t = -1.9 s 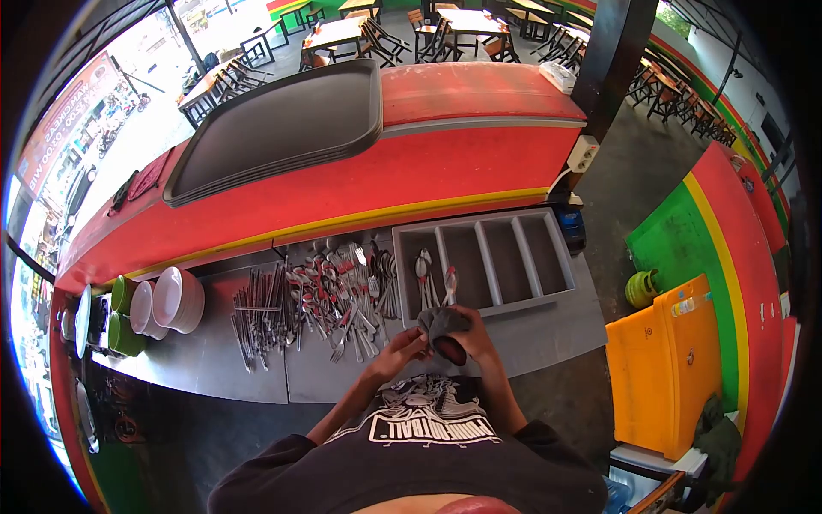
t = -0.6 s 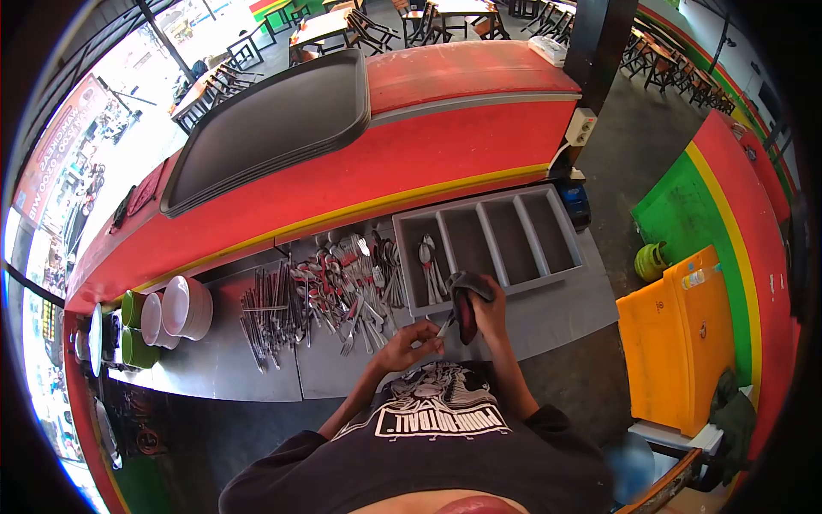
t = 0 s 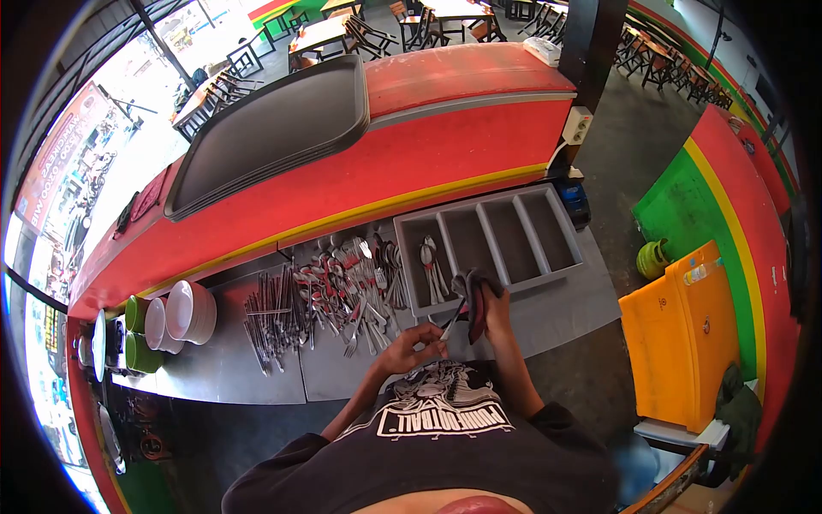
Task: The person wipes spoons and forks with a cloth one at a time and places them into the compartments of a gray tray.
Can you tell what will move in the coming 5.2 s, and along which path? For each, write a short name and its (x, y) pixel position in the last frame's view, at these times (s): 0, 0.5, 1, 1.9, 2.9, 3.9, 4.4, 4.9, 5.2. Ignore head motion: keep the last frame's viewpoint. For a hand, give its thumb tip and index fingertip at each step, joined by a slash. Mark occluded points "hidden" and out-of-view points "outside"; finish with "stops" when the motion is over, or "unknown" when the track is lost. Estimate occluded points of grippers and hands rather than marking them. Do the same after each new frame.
dark gray and maroon cloth: (477, 298) (496, 288) (460, 312) (475, 302) (489, 293) (488, 286) (489, 291) stops
metal spoon: (459, 310) (466, 303) (454, 287) (457, 325) (462, 324) (459, 314) (431, 286) (431, 294) (433, 299)
left hand: (442, 346)/(442, 344) (445, 352)/(447, 347) (440, 333)/(440, 328) (445, 346)/(446, 343) (442, 352)/(443, 350) (439, 334)/(445, 345) (440, 317)/(441, 322) stops
right hand: (481, 281)/(474, 278) (509, 276)/(505, 271) (457, 309)/(460, 290) (478, 287)/(480, 283) (497, 277)/(493, 272) (502, 274)/(486, 271) (504, 277)/(498, 272) stops

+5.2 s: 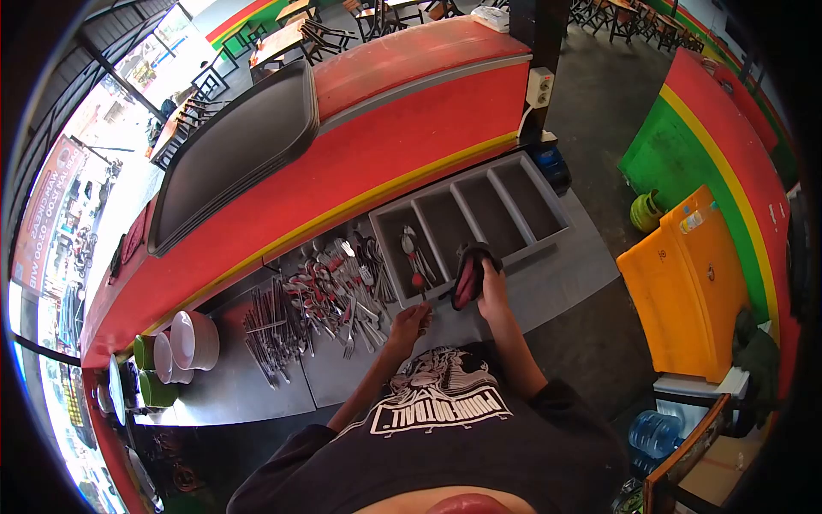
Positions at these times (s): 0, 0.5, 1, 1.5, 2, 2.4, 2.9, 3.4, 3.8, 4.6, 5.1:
dark gray and maroon cloth: (471, 274) (471, 273) (468, 274) (470, 275) (468, 276) (467, 275) (463, 285) (456, 291) (457, 291) (455, 292) (450, 294)
metal spoon: (420, 288) (413, 262) (413, 262) (413, 262) (413, 262) (413, 262) hidden hidden hidden hidden hidden
metal spoon: hidden hidden hidden hidden hidden hidden hidden hidden hidden (383, 297) (402, 285)
left hand: (424, 303)/(431, 310) (423, 305)/(430, 308) (391, 301)/(393, 300) (429, 315)/(415, 316) (419, 316)/(408, 315) (416, 316)/(405, 318) (411, 318)/(407, 322) (410, 321)/(407, 325) (402, 316)/(399, 323) (392, 318)/(392, 314) (410, 316)/(407, 313)
right hand: (483, 256)/(478, 253) (483, 256)/(478, 254) (479, 258)/(478, 256) (480, 259)/(477, 257) (479, 260)/(478, 257) (479, 260)/(477, 256) (473, 266)/(467, 264) (462, 274)/(464, 269) (463, 275)/(463, 269) (458, 277)/(468, 268) (453, 279)/(458, 273)

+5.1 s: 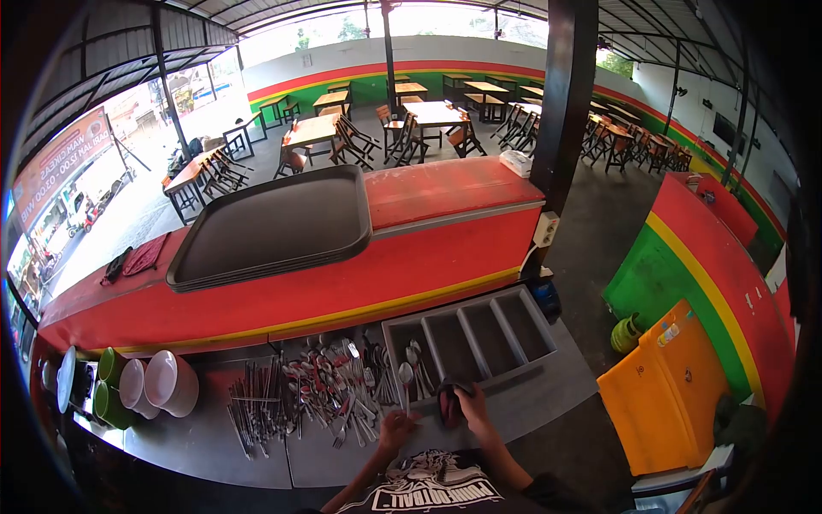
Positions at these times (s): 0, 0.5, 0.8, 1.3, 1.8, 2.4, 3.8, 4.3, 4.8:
dark gray and maroon cloth: (451, 401) (448, 401) (446, 398) (445, 393) (444, 393) (445, 392) (434, 385) (439, 385) (410, 414)
metal spoon: (407, 389) (409, 389) (408, 388) (408, 390) (410, 384) (410, 384) (422, 405) (406, 388) (406, 379)
left hand: (411, 416)/(407, 415) (411, 417)/(411, 416) (412, 416)/(414, 419) (411, 418)/(412, 424) (413, 412)/(413, 419) (410, 411)/(413, 417) (413, 426)/(416, 430) (400, 416)/(403, 420) (391, 411)/(394, 406)
right hand: (456, 388)/(460, 384) (452, 390)/(460, 384) (447, 390)/(458, 384) (443, 392)/(455, 383) (442, 393)/(456, 383) (442, 393)/(457, 382) (434, 384)/(443, 374) (439, 388)/(444, 376) (409, 415)/(412, 399)

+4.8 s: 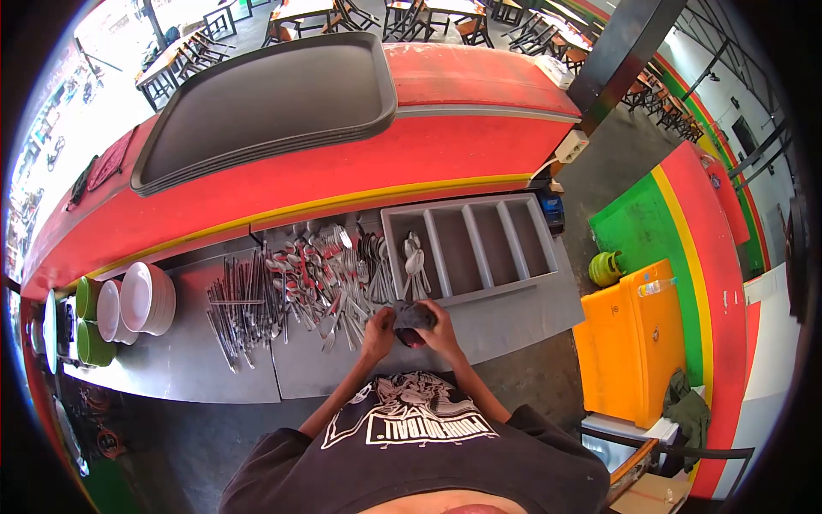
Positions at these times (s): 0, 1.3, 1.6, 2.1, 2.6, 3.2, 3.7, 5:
dark gray and maroon cloth: (412, 323) (427, 321) (427, 318) (438, 303) (461, 291) (423, 323) (426, 315) (421, 324)
metal spoon: (410, 281) (419, 311) (428, 294) (430, 301) (434, 310) (423, 274) (431, 286) (406, 274)
left hand: (390, 317)/(394, 311) (408, 321)/(412, 337) (409, 327)/(417, 336) (412, 339)/(413, 342) (407, 342)/(410, 345) (405, 313)/(408, 309) (404, 327)/(408, 322) (399, 312)/(405, 325)
right hand: (412, 324)/(416, 306) (426, 319)/(421, 304) (421, 320)/(425, 306) (436, 303)/(444, 294) (468, 289)/(473, 281) (421, 331)/(425, 314) (427, 311)/(435, 300) (425, 330)/(419, 300)

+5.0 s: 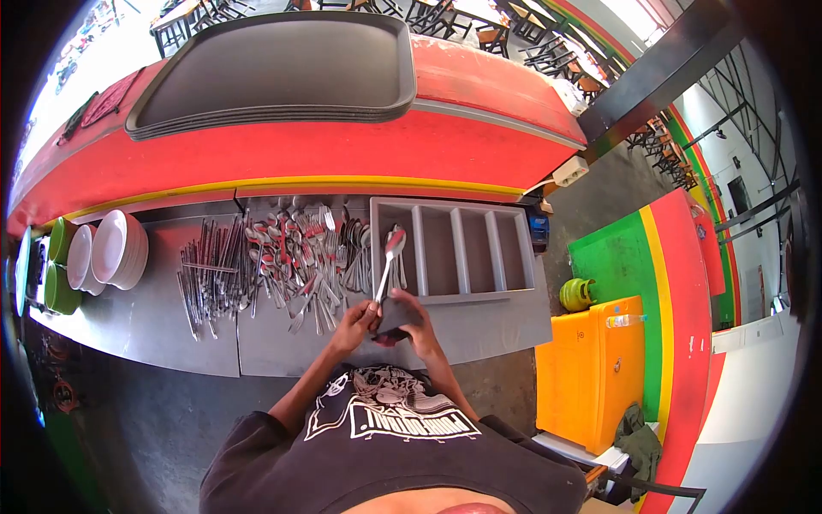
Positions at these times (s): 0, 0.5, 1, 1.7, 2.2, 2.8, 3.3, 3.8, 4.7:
dark gray and maroon cloth: (396, 319) (399, 327) (400, 327) (404, 327) (407, 331) (387, 320) stops
metal spoon: (388, 266) (404, 284) (407, 291) (397, 289) (390, 277) (396, 260) (396, 260) (396, 260) hidden
metal spoon: hidden hidden hidden hidden hidden hidden hidden (347, 266) (385, 300)
left hand: (376, 304)/(380, 317) (385, 320)/(394, 323) (382, 320)/(379, 320) (385, 323)/(388, 314) (384, 317)/(382, 306) (368, 310)/(368, 305) (355, 280)/(348, 272) (351, 283)/(344, 284) (372, 329)/(374, 325)
right hand: (399, 325)/(397, 295) (396, 314)/(390, 306) (396, 314)/(396, 309) (398, 316)/(397, 307) (407, 318)/(407, 310) (386, 308)/(389, 300) (386, 310)/(389, 302) (401, 314)/(404, 307) (381, 330)/(389, 307)

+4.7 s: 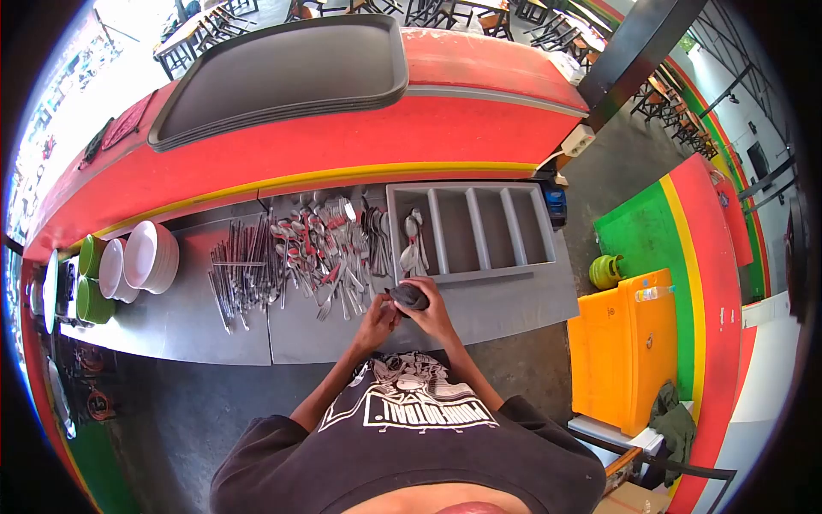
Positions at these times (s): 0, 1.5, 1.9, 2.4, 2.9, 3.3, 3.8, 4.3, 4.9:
dark gray and maroon cloth: (407, 299) (411, 295) (447, 276) (462, 283) (432, 310) (413, 278) (428, 283) (455, 282) (434, 274)
metal spoon: (403, 276) (412, 266) (431, 279) (435, 270) (432, 283) (400, 304) (390, 291) (447, 268) (423, 269)
left hand: (394, 307)/(395, 302) (406, 305)/(408, 302) (425, 318)/(425, 315) (430, 311)/(430, 309) (419, 327)/(423, 318) (395, 327)/(393, 329) (375, 325)/(373, 326) (452, 305)/(453, 303) (417, 311)/(415, 309)
right hand: (400, 305)/(407, 283) (406, 309)/(406, 282) (448, 281)/(455, 261) (462, 287)/(469, 269) (426, 315)/(428, 294) (410, 279)/(416, 261) (428, 278)/(441, 268) (450, 287)/(456, 269) (428, 275)/(438, 261)

